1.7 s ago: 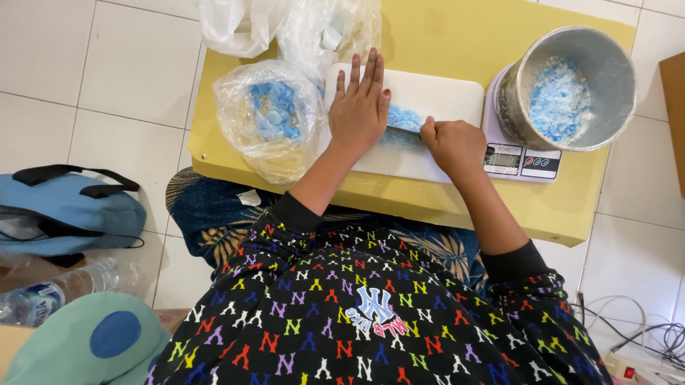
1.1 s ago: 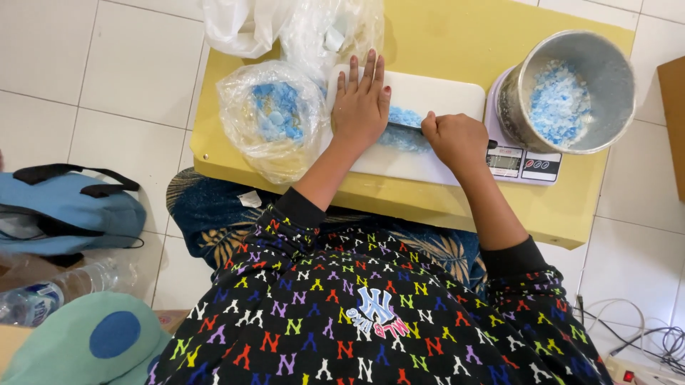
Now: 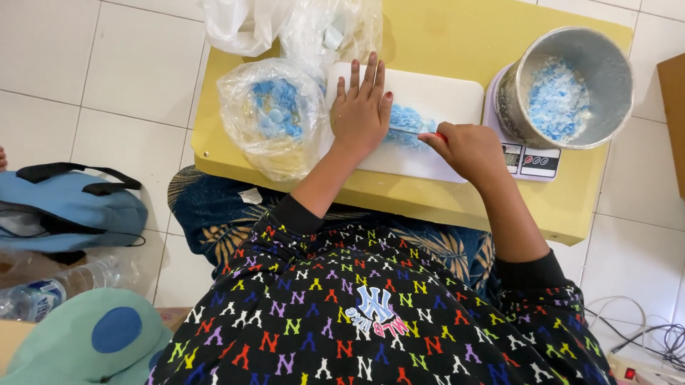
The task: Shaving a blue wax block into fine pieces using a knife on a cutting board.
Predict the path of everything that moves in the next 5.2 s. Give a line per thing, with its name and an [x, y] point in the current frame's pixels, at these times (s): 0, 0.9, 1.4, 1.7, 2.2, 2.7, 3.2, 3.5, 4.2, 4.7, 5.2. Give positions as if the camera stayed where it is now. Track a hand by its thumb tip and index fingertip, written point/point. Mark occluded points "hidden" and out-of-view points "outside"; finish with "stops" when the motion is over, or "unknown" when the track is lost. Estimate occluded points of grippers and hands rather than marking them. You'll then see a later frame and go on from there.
kitchen knife with red and black handle: [413, 133] [416, 136] [416, 142] [416, 145] [415, 133] [414, 136] [411, 133] [413, 136] [415, 139] [415, 152] [415, 141]
left hand: [390, 94]/[381, 61] [392, 95]/[386, 62] [393, 102]/[387, 69] [394, 105]/[388, 71] [393, 93]/[383, 59] [390, 99]/[384, 67] [392, 91]/[384, 58] [390, 97]/[384, 65] [391, 97]/[386, 62] [390, 110]/[387, 77] [388, 95]/[382, 61]
right hand: [422, 137]/[453, 150] [435, 121]/[444, 150] [435, 128]/[445, 159] [437, 130]/[448, 162] [437, 119]/[447, 151] [436, 122]/[445, 152] [421, 138]/[447, 153] [422, 140]/[442, 149] [427, 131]/[442, 152] [436, 139]/[445, 165] [440, 126]/[447, 151]

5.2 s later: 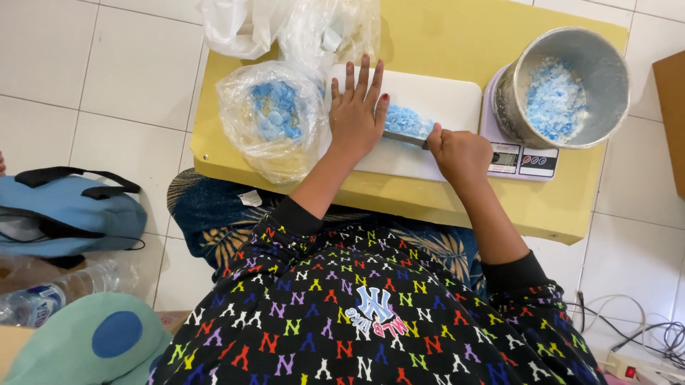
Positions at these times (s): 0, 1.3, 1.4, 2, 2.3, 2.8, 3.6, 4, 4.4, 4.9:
kitchen knife with red and black handle: [413, 141] [415, 130] [417, 127] [414, 127] [415, 126] [416, 132] [414, 125] [417, 126] [416, 120] [418, 119]
left hand: [386, 96]/[380, 62] [387, 92]/[378, 58] [387, 88]/[377, 53] [383, 91]/[375, 59] [383, 89]/[375, 57] [387, 95]/[377, 63] [386, 92]/[377, 59] [388, 87]/[377, 52] [386, 85]/[377, 52] [388, 80]/[380, 45]
right hand: [438, 127]/[446, 151] [439, 112]/[450, 141] [442, 109]/[454, 140] [437, 110]/[448, 137] [436, 107]/[450, 136] [440, 115]/[451, 141] [439, 112]/[448, 140] [443, 109]/[451, 137] [439, 104]/[449, 132] [445, 102]/[453, 134]

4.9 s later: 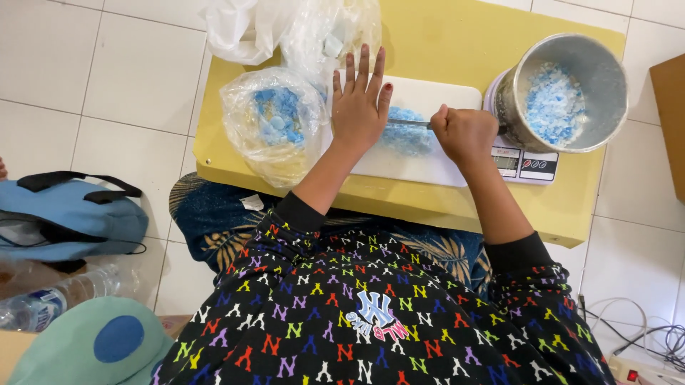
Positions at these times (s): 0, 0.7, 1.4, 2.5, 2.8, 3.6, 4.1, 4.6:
left hand: [389, 86]/[382, 51] [391, 86]/[383, 55] [389, 93]/[382, 61] [388, 95]/[381, 62] [390, 99]/[383, 65] [390, 79]/[383, 46] [387, 85]/[380, 53] [387, 92]/[380, 62]
right hand: [446, 107]/[454, 138] [443, 104]/[452, 132] [441, 113]/[448, 142] [440, 118]/[446, 147] [438, 122]/[444, 148] [444, 101]/[452, 130] [438, 104]/[445, 131] [439, 115]/[446, 142]

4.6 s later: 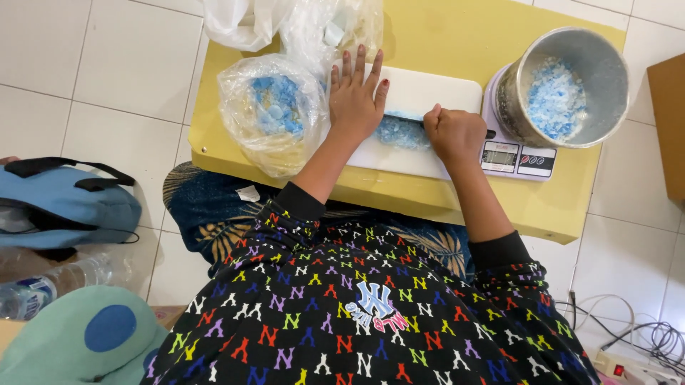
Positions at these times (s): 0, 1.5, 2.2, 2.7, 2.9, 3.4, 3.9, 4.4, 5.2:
kitchen knife with red and black handle: [414, 122] [416, 125] [411, 132] [414, 132] [410, 134] [415, 131] [414, 130] [417, 109] [417, 108]
left hand: [386, 82]/[380, 51] [391, 82]/[382, 46] [385, 90]/[378, 57] [386, 86]/[377, 52] [383, 92]/[375, 59] [385, 86]/[377, 52] [390, 90]/[380, 55] [386, 69]/[376, 35] [387, 70]/[375, 34]
right hand: [438, 107]/[445, 135] [442, 109]/[446, 140] [434, 118]/[440, 144] [438, 116]/[444, 147] [434, 121]/[441, 150] [438, 114]/[445, 144] [438, 116]/[443, 144] [443, 90]/[449, 120] [442, 88]/[448, 118]

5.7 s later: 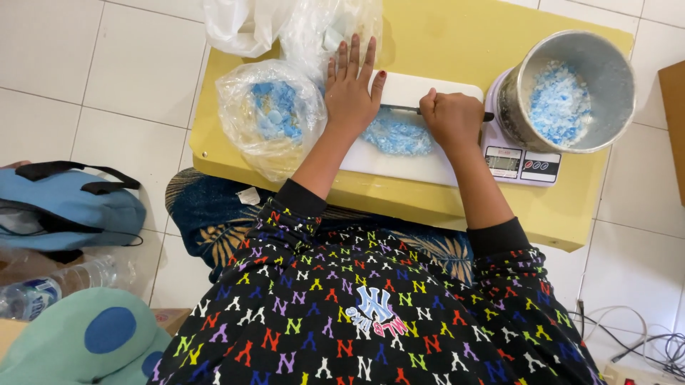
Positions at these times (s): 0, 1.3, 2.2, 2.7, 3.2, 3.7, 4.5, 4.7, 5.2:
kitchen knife with red and black handle: [411, 109] [411, 130] [412, 134] [395, 95] [405, 123] [390, 155] [401, 157] [401, 157] [417, 106]
left hand: [383, 73]/[372, 39] [386, 93]/[377, 57] [380, 91]/[373, 56] [355, 86]/[342, 52] [341, 98]/[340, 50] [329, 104]/[323, 53] [347, 110]/[335, 63] [351, 115]/[340, 69] [358, 119]/[347, 76]
right hand: [434, 91]/[442, 122] [432, 114]/[439, 142] [436, 116]/[440, 147] [408, 74]/[427, 97] [417, 115]/[439, 141] [404, 164]/[414, 184] [420, 165]/[429, 189] [419, 166]/[435, 186] [436, 96]/[449, 122]

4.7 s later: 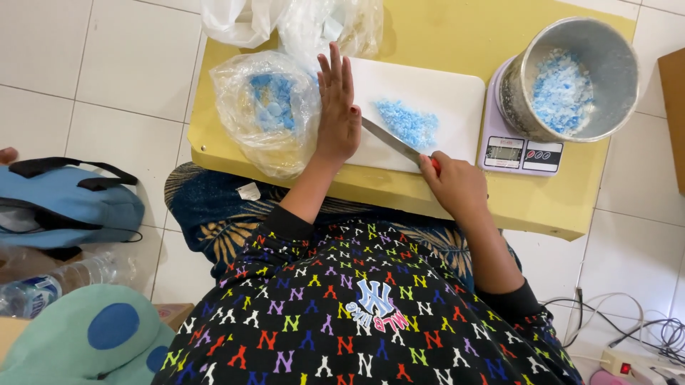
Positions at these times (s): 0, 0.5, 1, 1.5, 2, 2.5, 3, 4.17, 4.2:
kitchen knife with red and black handle: [405, 150] [421, 97] [425, 125] [422, 126] [426, 129] [424, 133] [417, 153] [421, 133] [419, 130]
left hand: [357, 107]/[345, 60] [363, 111]/[352, 67] [396, 94]/[385, 53] [390, 91]/[378, 57] [405, 102]/[386, 61] [400, 103]/[383, 66] [395, 122]/[383, 80] [395, 99]/[382, 59] [394, 100]/[382, 60]
right hand: [423, 159]/[439, 178] [440, 86]/[453, 114] [451, 111]/[456, 135] [444, 108]/[457, 137] [452, 113]/[461, 141] [449, 118]/[457, 147] [441, 140]/[448, 165] [444, 115]/[454, 143] [444, 115]/[453, 142]

